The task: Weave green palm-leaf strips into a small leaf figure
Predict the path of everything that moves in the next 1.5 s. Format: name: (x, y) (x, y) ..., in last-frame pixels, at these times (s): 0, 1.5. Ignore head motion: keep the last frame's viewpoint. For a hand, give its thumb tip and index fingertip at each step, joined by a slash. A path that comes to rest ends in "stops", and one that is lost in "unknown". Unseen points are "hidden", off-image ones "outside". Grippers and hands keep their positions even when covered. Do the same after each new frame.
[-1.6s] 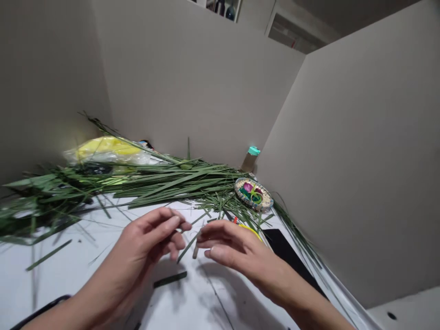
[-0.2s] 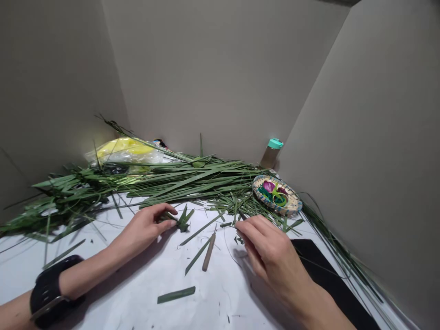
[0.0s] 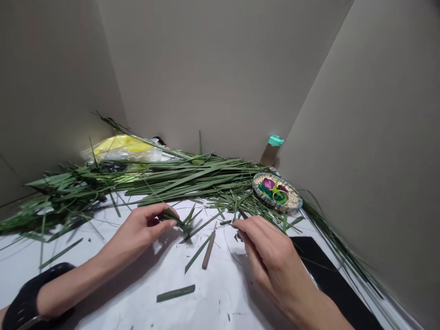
woven green leaf figure: (184, 225) (216, 264)
right hand: (249, 234)/(231, 231) (251, 243)/(257, 250)

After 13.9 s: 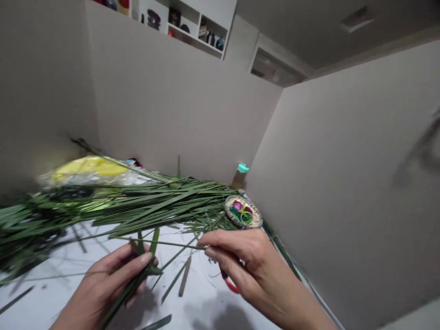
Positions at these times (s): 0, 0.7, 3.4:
woven green leaf figure: (146, 266) (124, 279) hidden
thin green leaf rib: (162, 243) (166, 269) (172, 281)
left hand: (158, 253)/(149, 253) (136, 257)/(132, 257) unknown
right hand: (208, 245)/(197, 256) (205, 266)/(199, 285) (187, 284)/(183, 304)

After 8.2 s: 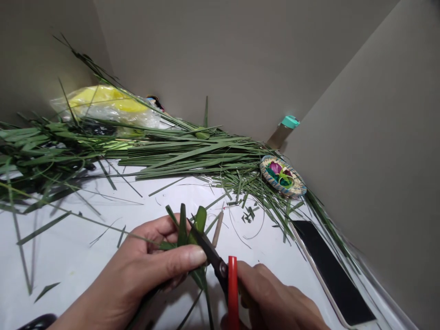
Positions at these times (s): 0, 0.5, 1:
left hand: (200, 220)/(196, 207) (200, 238)/(188, 219) (203, 228)/(195, 219)

